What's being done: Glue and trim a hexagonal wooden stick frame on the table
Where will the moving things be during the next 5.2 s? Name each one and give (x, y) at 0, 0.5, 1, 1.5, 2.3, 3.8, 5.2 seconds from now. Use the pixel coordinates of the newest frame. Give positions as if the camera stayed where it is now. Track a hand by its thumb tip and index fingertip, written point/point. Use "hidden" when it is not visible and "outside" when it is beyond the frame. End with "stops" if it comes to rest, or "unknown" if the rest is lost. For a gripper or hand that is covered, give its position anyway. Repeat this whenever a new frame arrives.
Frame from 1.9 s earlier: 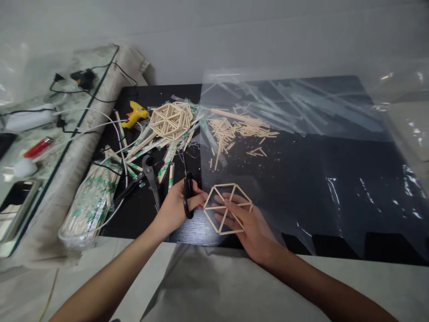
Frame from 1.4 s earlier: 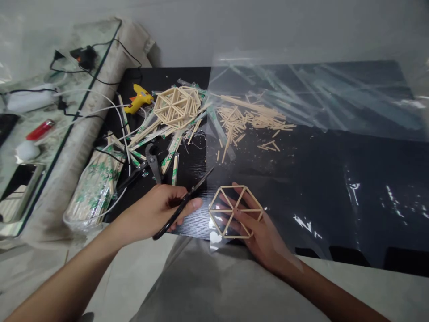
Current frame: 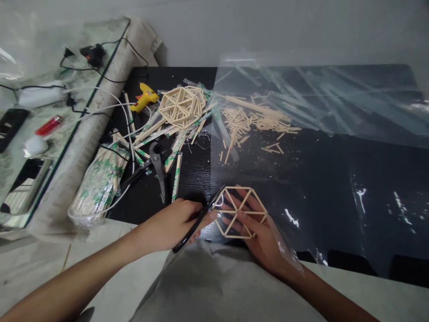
black scissors: (200, 217) (202, 212) (197, 206) (190, 189) (195, 187) (209, 185) (225, 174)
large clear plastic sheet: (318, 154) (319, 156) (322, 157) (327, 157) (329, 161) (332, 158) (337, 158)
left hand: (216, 217)/(201, 233) (216, 213)/(199, 227) (202, 210)/(188, 222) (192, 198)/(177, 197) (191, 193)/(180, 192) (208, 192)/(198, 189) (217, 179)/(212, 179)
right hand: (239, 208)/(235, 189) (239, 206)/(234, 190) (238, 207)/(235, 191) (238, 209)/(232, 193) (238, 210)/(231, 193) (239, 212)/(226, 201) (241, 212)/(226, 198)

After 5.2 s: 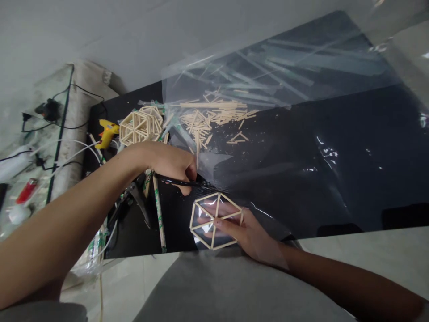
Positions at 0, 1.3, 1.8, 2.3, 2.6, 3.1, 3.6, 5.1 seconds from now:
black scissors: (193, 184) (199, 183) (200, 183) (202, 186) (206, 188) (207, 191) (207, 193) (213, 191)
left hand: (185, 192)/(181, 194) (184, 189)/(188, 193) (184, 187)/(191, 191) (199, 198)/(191, 194) (198, 197)/(196, 197) (194, 192)/(191, 195) (193, 195)/(191, 196) (197, 189)/(198, 197)
right hand: (210, 219)/(202, 207) (210, 225)/(199, 206) (210, 229)/(199, 209) (210, 227)/(198, 209) (210, 226)/(197, 210) (212, 226)/(196, 214) (213, 226)/(197, 215) (213, 230)/(196, 217)

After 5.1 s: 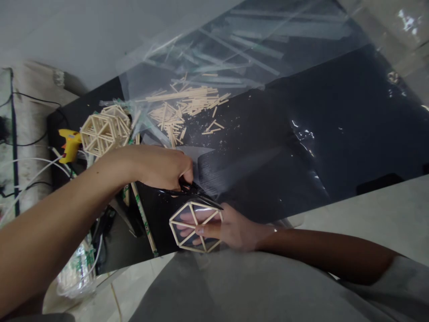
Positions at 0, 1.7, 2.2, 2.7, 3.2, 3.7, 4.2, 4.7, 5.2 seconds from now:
black scissors: (192, 190) (192, 190) (178, 192) (139, 232) (136, 229) (139, 226) (134, 220) (95, 210) (94, 209)
hexagonal wooden stick frame: (196, 226) (196, 237) (196, 236) (189, 230) (184, 225) (186, 220) (183, 223) (156, 216) (167, 220)
small clear plastic cutout: hidden hidden hidden (188, 236) (185, 232) (187, 227) (183, 229) (157, 222) (170, 225)
left hand: (173, 191)/(177, 198) (169, 186)/(180, 196) (152, 194)/(161, 204) (162, 219)/(166, 219) (161, 212)/(161, 219) (162, 211)/(161, 218) (158, 209)/(156, 214) (137, 203)/(133, 211) (138, 201)/(141, 207)
right hand: (191, 232)/(177, 219) (190, 246)/(179, 236) (187, 244)/(175, 229) (178, 244)/(171, 220) (202, 270)/(194, 188) (215, 203)/(207, 203) (216, 202)/(212, 208) (223, 197)/(214, 203) outside/(215, 304)

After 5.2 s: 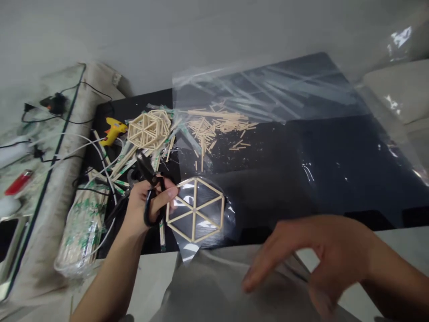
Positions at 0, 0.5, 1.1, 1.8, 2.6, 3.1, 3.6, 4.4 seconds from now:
black scissors: (150, 183) (175, 187) (176, 167) (174, 171) (180, 168) stops
hexagonal wooden stick frame: (195, 210) (222, 203) (229, 165) (231, 179) (231, 178) (233, 179) stops
yellow hot glue gun: (114, 130) (114, 130) (114, 130) (114, 130) (115, 127) (105, 127) (133, 141) (202, 176)
small clear plastic cutout: (197, 215) (222, 208) (228, 164) (230, 175) (230, 174) (233, 175) stops
left hand: (178, 187)/(174, 194) (205, 187)/(199, 192) (187, 172)/(185, 166) (185, 174)/(184, 168) (119, 136)/(100, 131) (112, 133)/(91, 130) unknown
right hand: (297, 307)/(244, 279) (233, 187)/(228, 190) (255, 175)/(237, 166) (240, 195)/(228, 190) (235, 193)/(231, 170) (238, 191)/(231, 174) (229, 206)/(227, 204) (198, 246)/(207, 241)

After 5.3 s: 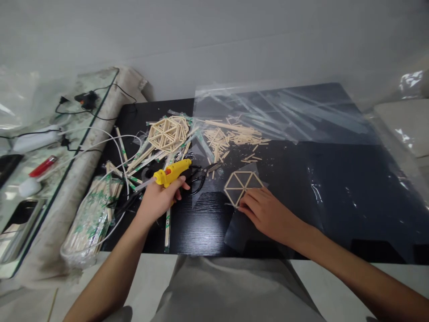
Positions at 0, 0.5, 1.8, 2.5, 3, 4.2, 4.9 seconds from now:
hexagonal wooden stick frame: (243, 189) (242, 188) (243, 189) (242, 186) (241, 189) (250, 176) (251, 176)
yellow hot glue gun: (172, 173) (174, 178) (196, 158) (200, 164) (190, 157) (204, 168) (206, 176)
small clear plastic cutout: (243, 185) (242, 184) (243, 185) (240, 181) (242, 179) (251, 165) (254, 159)
left hand: (188, 177)/(187, 187) (189, 183)/(188, 182) (207, 164)/(205, 172) (209, 171)/(204, 177) (201, 163)/(199, 170) (207, 175)/(205, 181) (208, 184)/(205, 187)
right hand: (241, 206)/(242, 210) (233, 201)/(229, 188) (257, 201)/(238, 188) (231, 201)/(236, 181) (256, 164)/(254, 165) (253, 167)/(269, 140) (259, 152)/(257, 159)

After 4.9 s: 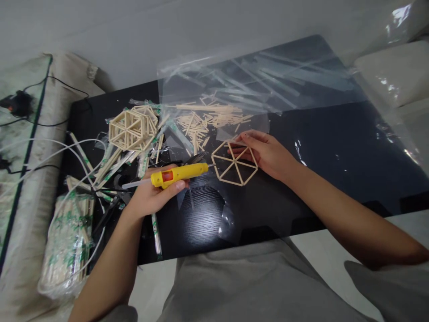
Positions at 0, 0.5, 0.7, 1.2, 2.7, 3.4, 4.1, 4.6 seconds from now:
hexagonal wooden stick frame: (235, 162) (236, 176) (235, 178) (235, 182) (238, 175) (241, 169) (242, 166) (242, 164)
yellow hot glue gun: (179, 175) (183, 175) (185, 176) (191, 181) (191, 180) (189, 182) (192, 186) (196, 190)
small clear plastic cutout: (235, 143) (236, 141) (235, 142) (233, 146) (237, 139) (242, 132) (245, 130) (247, 128)
left hand: (186, 182)/(186, 185) (190, 182)/(187, 183) (192, 182)/(189, 182) (197, 186)/(192, 186) (198, 186)/(187, 191) (196, 188)/(185, 192) (199, 192)/(190, 195) (202, 196)/(192, 198)
right hand: (238, 133)/(238, 141) (233, 138)/(235, 151) (233, 141)/(234, 153) (232, 146)/(232, 157) (236, 137)/(237, 151) (241, 131)/(240, 145) (245, 127)/(243, 143) (246, 125)/(244, 141)

